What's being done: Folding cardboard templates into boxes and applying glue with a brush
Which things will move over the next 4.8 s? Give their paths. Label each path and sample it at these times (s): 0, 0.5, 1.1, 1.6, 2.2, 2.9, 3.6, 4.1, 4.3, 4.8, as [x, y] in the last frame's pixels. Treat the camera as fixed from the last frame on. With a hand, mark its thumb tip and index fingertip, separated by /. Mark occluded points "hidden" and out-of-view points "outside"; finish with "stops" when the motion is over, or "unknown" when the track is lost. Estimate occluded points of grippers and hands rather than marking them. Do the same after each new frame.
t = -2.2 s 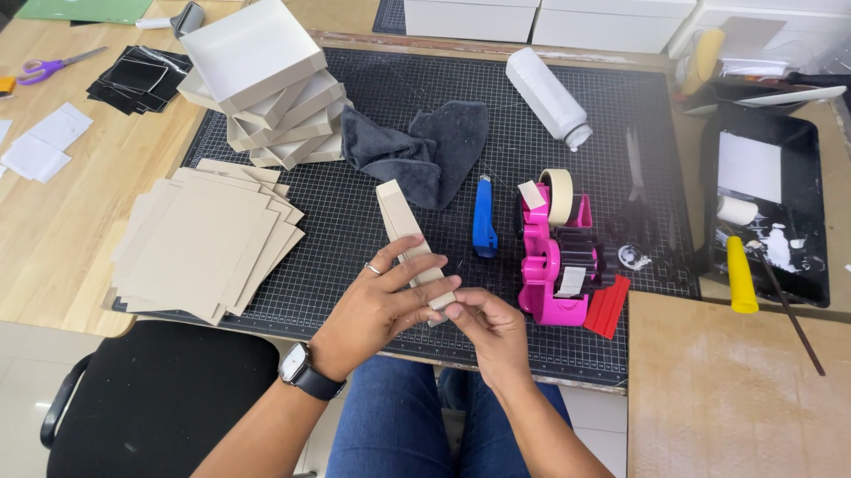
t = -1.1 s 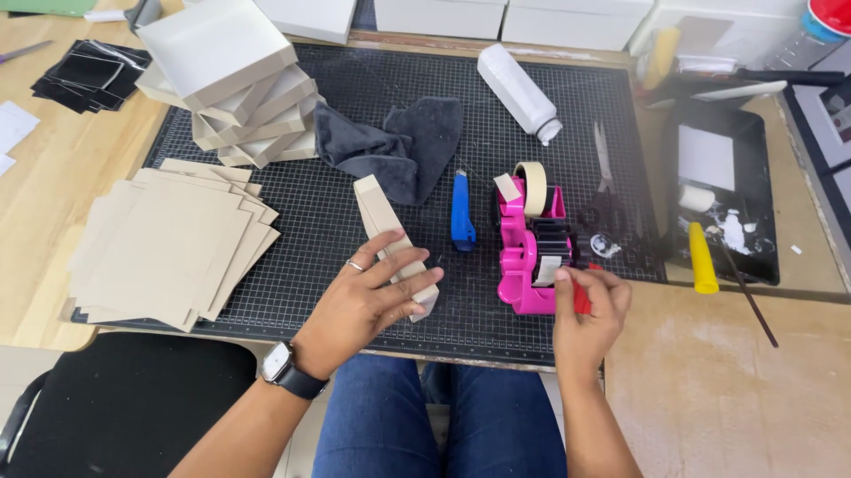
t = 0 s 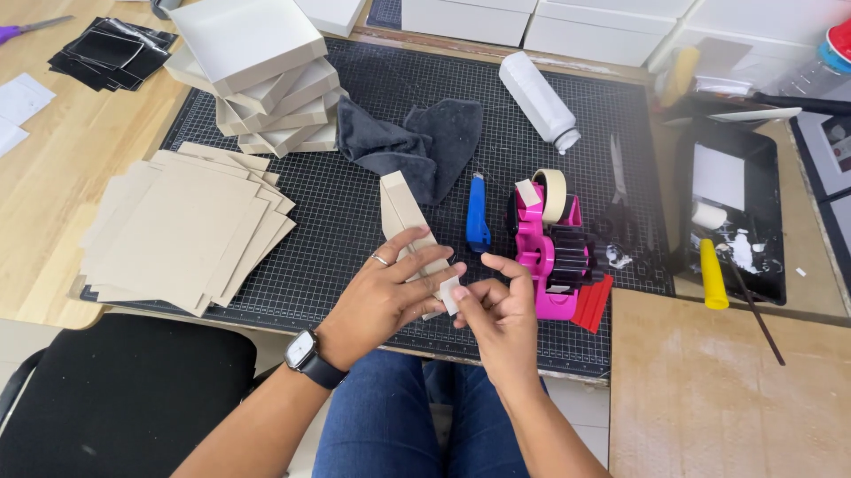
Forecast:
left hand: [449, 306]/[463, 271] [450, 307]/[462, 273] [445, 309]/[461, 274] [447, 308]/[461, 272] [451, 328]/[464, 271] [452, 286]/[460, 273] [450, 287]/[460, 275] [441, 267]/[457, 241] [449, 275]/[459, 233] [430, 320]/[454, 285]
right hand: [460, 293]/[484, 260] [455, 291]/[481, 261] [456, 298]/[477, 265] [449, 300]/[446, 288] [453, 297]/[446, 293] [451, 301]/[449, 296] [443, 306]/[443, 303] [502, 306]/[502, 288] [630, 305]/[634, 299] [579, 305]/[600, 303]

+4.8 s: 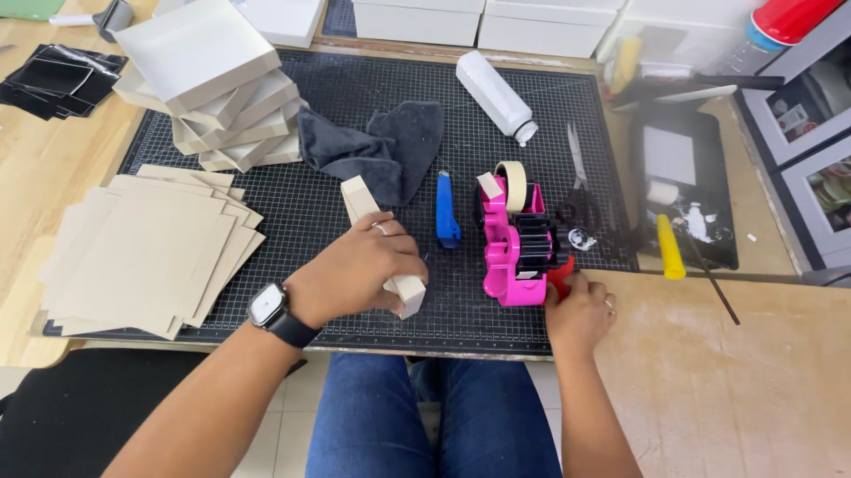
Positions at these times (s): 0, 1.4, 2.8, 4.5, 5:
folded cardboard box: [383, 247] [359, 289] [361, 292] [183, 45] [170, 52]
red plastic scraper: [561, 278] [449, 319] [453, 294] [568, 270] [568, 270]
left hand: [401, 317]/[421, 280] [419, 309]/[426, 277] [418, 312]/[424, 278] [262, 58]/[241, 55] [177, 188]/[155, 167]
right hand: [552, 289]/[570, 285] [448, 322]/[439, 311] [447, 301]/[445, 294] [410, 369]/[410, 341] unknown

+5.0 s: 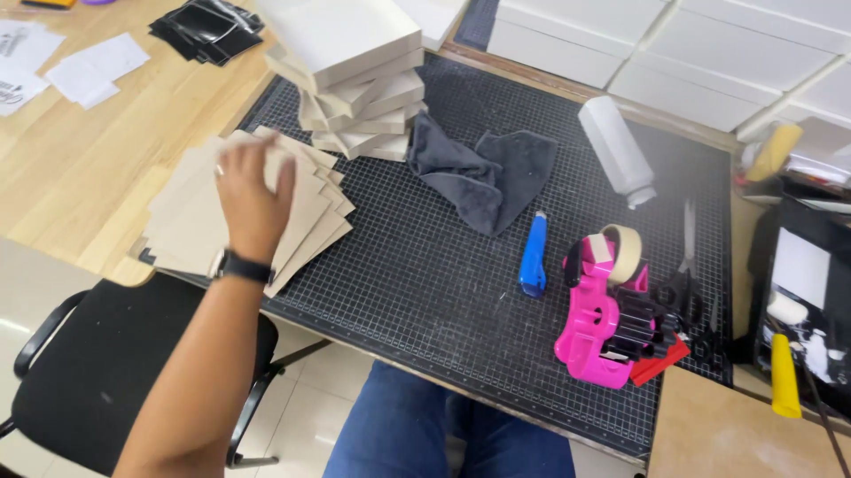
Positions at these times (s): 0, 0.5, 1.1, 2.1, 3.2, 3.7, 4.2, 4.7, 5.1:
beige and white cardboard template: [226, 210] [231, 212] [331, 293] [483, 337] [484, 313] [481, 315] [485, 321] [497, 317] [500, 315]
left hand: [289, 162]/[277, 138] [292, 256]/[288, 221] [227, 272]/[241, 236] [420, 330]/[434, 305] [433, 284]/[443, 261] [433, 286]/[442, 264] [415, 279]/[394, 215] [435, 302]/[450, 291] [449, 298]/[443, 272]

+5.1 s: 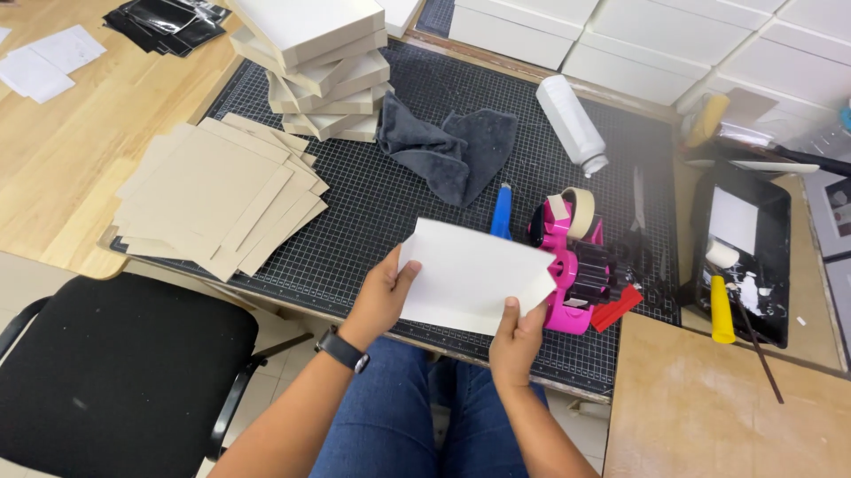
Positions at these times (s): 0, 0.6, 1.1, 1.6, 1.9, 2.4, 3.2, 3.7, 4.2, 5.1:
beige and white cardboard template: [473, 276] [470, 289] [452, 284] [459, 286] [457, 286] [456, 288] [451, 281] [451, 280] [448, 277] [459, 289]
thin dark glue brush: [758, 347] [758, 347] [758, 347] [758, 347] [758, 347] [758, 347] [758, 347] [811, 327] [796, 331] [727, 372]
left hand: [424, 261]/[418, 240] [488, 277]/[512, 258] [507, 298]/[513, 258] [496, 322]/[511, 255] [498, 299]/[513, 258] [489, 321]/[510, 259] [483, 292]/[507, 257] [469, 281]/[509, 257] [464, 277]/[505, 255] [501, 279]/[505, 263]
right hand: [516, 299]/[537, 285] [502, 306]/[522, 290] [486, 311]/[517, 292] [486, 348]/[486, 327] [652, 384]/[628, 384] [490, 346]/[495, 325] [732, 358]/[751, 381] [812, 333]/[785, 326] [796, 335]/[781, 327] [754, 389]/[725, 377]

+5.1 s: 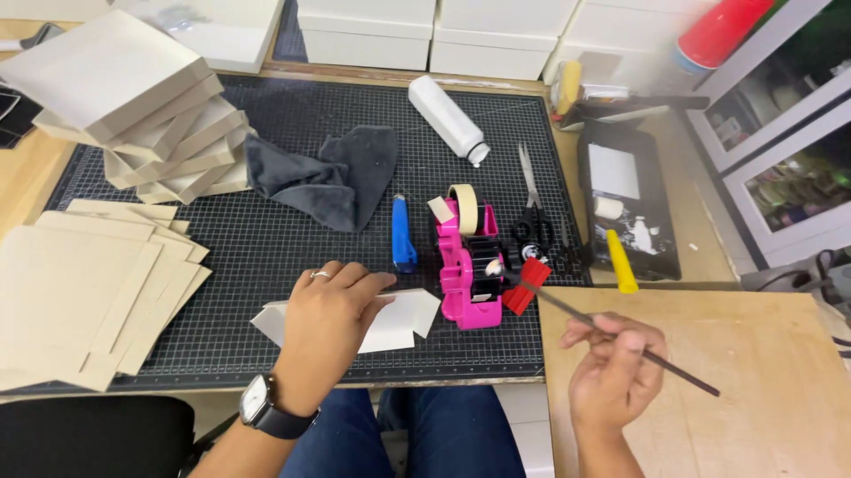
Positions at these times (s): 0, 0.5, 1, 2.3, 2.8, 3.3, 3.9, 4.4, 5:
beige and white cardboard template: [347, 321] [349, 324] [348, 327] [349, 328] [347, 327] [346, 323] [345, 322] [341, 327] [316, 316]
thin dark glue brush: [605, 332] [535, 330] [533, 326] [557, 327] [557, 322] [723, 299] [631, 278] stops
left hand: [389, 298]/[390, 281] [393, 299]/[384, 300] [393, 300]/[384, 303] [393, 307]/[391, 304] [393, 307]/[392, 303] [390, 310]/[392, 301] [395, 305]/[389, 301] [398, 311]/[390, 303] [397, 321]/[380, 305]
right hand: [633, 339]/[611, 333] [556, 327]/[531, 323] [552, 322]/[527, 319] [582, 319]/[557, 321] [584, 313]/[557, 320] [733, 293]/[712, 286] [674, 316]/[681, 316] [428, 321]/[423, 304] [398, 330]/[396, 297]

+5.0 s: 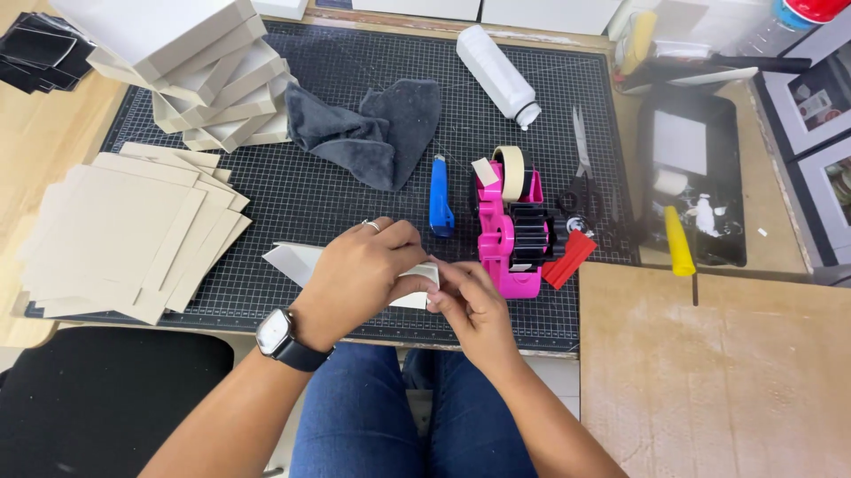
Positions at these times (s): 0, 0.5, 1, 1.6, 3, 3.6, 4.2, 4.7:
left hand: [436, 283]/[419, 265] [411, 265]/[422, 251] [423, 281]/[426, 256] [421, 284]/[421, 258] [422, 296]/[426, 267] [424, 298]/[428, 269] stops
right hand: [435, 292]/[435, 260] [422, 282]/[426, 256] [423, 287]/[429, 257] [420, 294]/[430, 264] [414, 301]/[426, 277] [411, 303]/[430, 277] stops

